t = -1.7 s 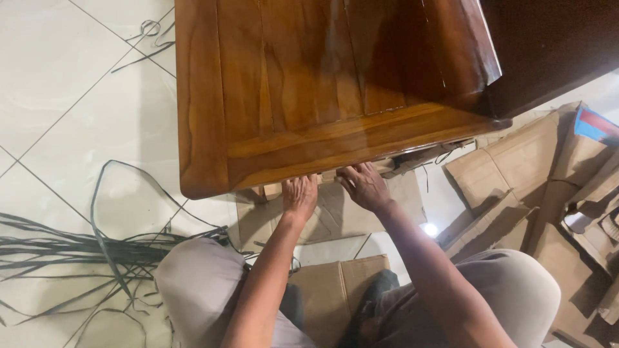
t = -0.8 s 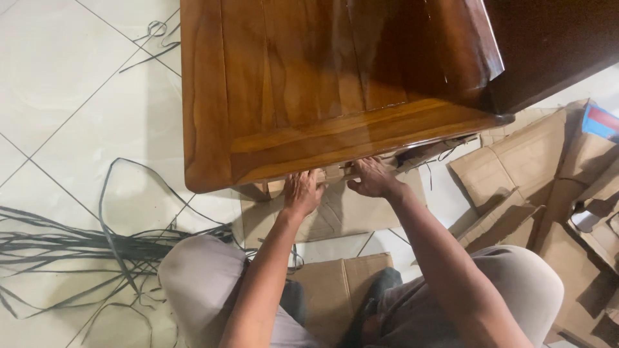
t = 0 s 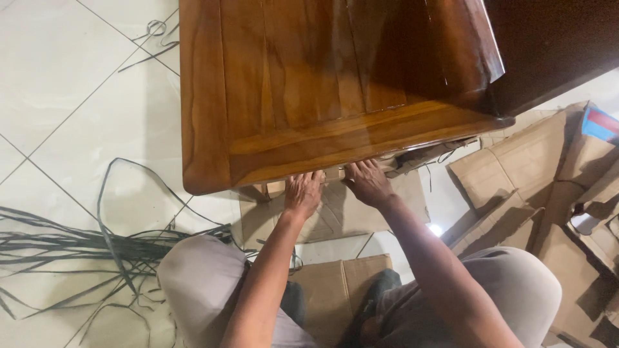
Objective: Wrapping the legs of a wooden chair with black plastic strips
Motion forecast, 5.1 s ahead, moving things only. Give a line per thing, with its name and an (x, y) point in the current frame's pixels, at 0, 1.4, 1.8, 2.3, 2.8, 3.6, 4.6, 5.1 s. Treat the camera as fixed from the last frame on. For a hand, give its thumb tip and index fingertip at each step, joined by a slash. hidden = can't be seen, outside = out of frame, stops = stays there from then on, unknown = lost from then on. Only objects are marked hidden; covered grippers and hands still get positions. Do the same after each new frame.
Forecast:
long folded cardboard strip: (331, 176) (330, 187) (330, 188) (316, 185) stops
black plastic strip: hidden hidden hidden hidden hidden (221, 281) (211, 273) (242, 255)
left hand: (321, 184)/(320, 167) (314, 200)/(316, 188) (315, 202)/(314, 180) (286, 206)/(288, 189) (228, 247)/(230, 238) (196, 307)/(198, 294) (193, 280)/(189, 273) (251, 257)/(245, 251)
right hand: (346, 183)/(349, 168) (359, 196)/(363, 180) (364, 207)/(364, 178) (331, 220)/(328, 214) (296, 248)/(294, 245) (244, 280)/(240, 278) (231, 277)/(231, 272) (227, 253)/(230, 252)

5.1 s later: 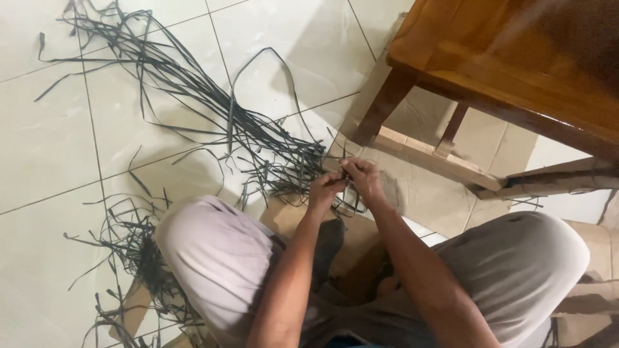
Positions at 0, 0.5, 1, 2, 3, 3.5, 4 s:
black plastic strip: (345, 174) (385, 186) (425, 192) (442, 195) (445, 194) (448, 194) (449, 197)
left hand: (346, 182)/(341, 177) (380, 203)/(377, 200) (422, 202)/(420, 198) (447, 195)/(445, 196) (444, 195)/(441, 197) (447, 196)/(442, 199) (449, 197)/(443, 202)
right hand: (345, 161)/(345, 162) (388, 163)/(389, 166) (430, 177)/(429, 183) (453, 200)/(446, 202) (460, 193)/(453, 193) (455, 191)/(450, 192) (455, 192)/(448, 194)

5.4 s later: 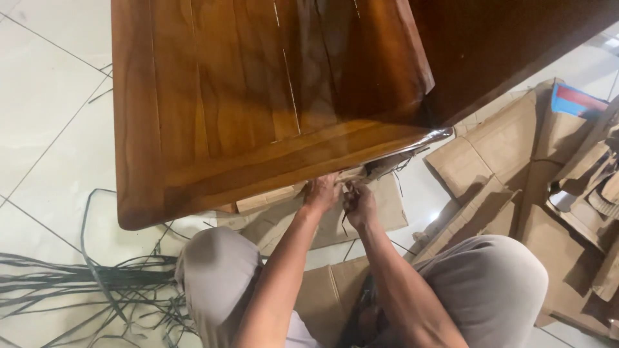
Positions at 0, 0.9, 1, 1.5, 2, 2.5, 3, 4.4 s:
black plastic strip: (346, 198) (349, 198) (350, 196) (354, 182) stops
left hand: (341, 183)/(340, 177) (356, 182)/(354, 193) (354, 181)/(353, 192) (354, 175)/(354, 176) (359, 182)/(357, 182) (356, 179)/(356, 179) stops
right hand: (354, 185)/(352, 181) (354, 184)/(358, 186) (354, 184)/(357, 186) (359, 190)/(358, 191) (363, 184)/(367, 179) (366, 180)/(364, 182) (356, 191)/(358, 180) (362, 178)/(369, 183)

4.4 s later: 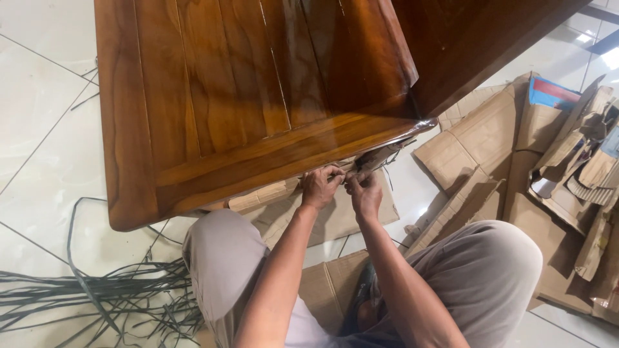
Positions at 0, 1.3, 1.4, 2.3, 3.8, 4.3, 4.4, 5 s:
left hand: (342, 178)/(343, 176) (348, 176)/(346, 175) (345, 173)/(344, 175) (327, 165)/(326, 175) (335, 176)/(331, 167) (336, 171)/(335, 169) stops
right hand: (350, 176)/(357, 181) (347, 175)/(345, 179) (347, 174)/(344, 179) (345, 194)/(344, 195) (363, 178)/(364, 180) (335, 184)/(340, 174) (334, 188)/(339, 174) (340, 179)/(335, 175)

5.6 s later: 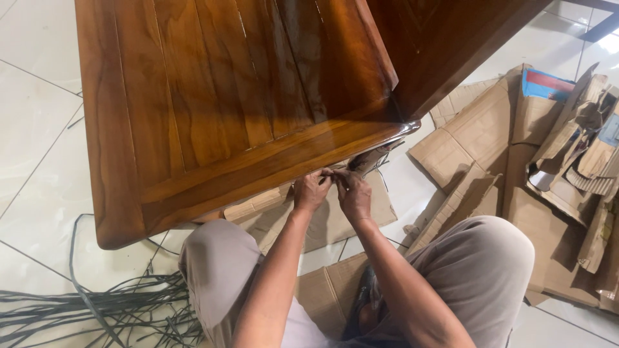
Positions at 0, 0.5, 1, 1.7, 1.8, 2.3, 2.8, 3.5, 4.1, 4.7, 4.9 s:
black plastic strip: (332, 174) (334, 174) (331, 175) (334, 172) (335, 173) (332, 176) (331, 175) (330, 178) (340, 189) stops
left hand: (329, 179)/(331, 176) (329, 180)/(331, 177) (328, 181)/(330, 178) (332, 179)/(333, 175) (332, 178)/(333, 175) (328, 175)/(328, 175) (325, 171)/(325, 170) (327, 174)/(324, 175) (327, 209)/(330, 187) (315, 244)/(316, 238) (310, 253)/(311, 247)
right hand: (336, 178)/(333, 172) (336, 177)/(337, 174) (337, 183)/(333, 179) (336, 176)/(334, 183) (336, 174)/(335, 181) (336, 182)/(336, 187) (334, 184)/(335, 188) (332, 196)/(332, 197) (333, 230)/(334, 233) (330, 256)/(331, 256) (329, 261)/(330, 260)

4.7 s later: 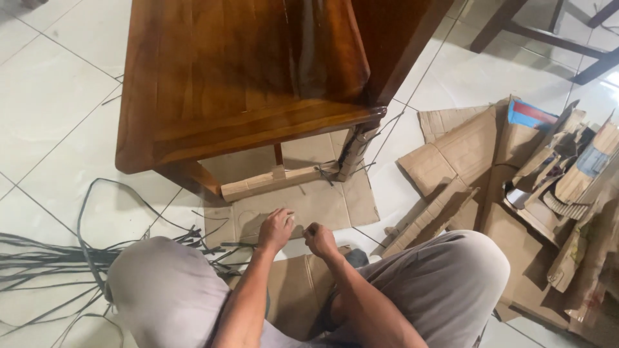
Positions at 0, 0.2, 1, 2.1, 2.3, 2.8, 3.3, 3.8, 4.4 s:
black plastic strip: hidden hidden hidden (227, 237) (229, 240) (239, 244) (247, 248) (239, 233) (240, 245)
left hand: (291, 217)/(293, 213) (285, 225)/(287, 220) (251, 252)/(252, 249) (207, 242)/(206, 241) (216, 246)/(217, 244) (229, 254)/(231, 252) (230, 255)/(231, 253) (239, 236)/(243, 238) (211, 239)/(209, 238)
right hand: (305, 234)/(306, 236) (303, 239)/(304, 240) (268, 258)/(270, 253) (255, 246)/(256, 244) (251, 259)/(248, 259) (261, 266)/(262, 257) (263, 263)/(266, 259) (240, 237)/(244, 239) (259, 240)/(261, 235)

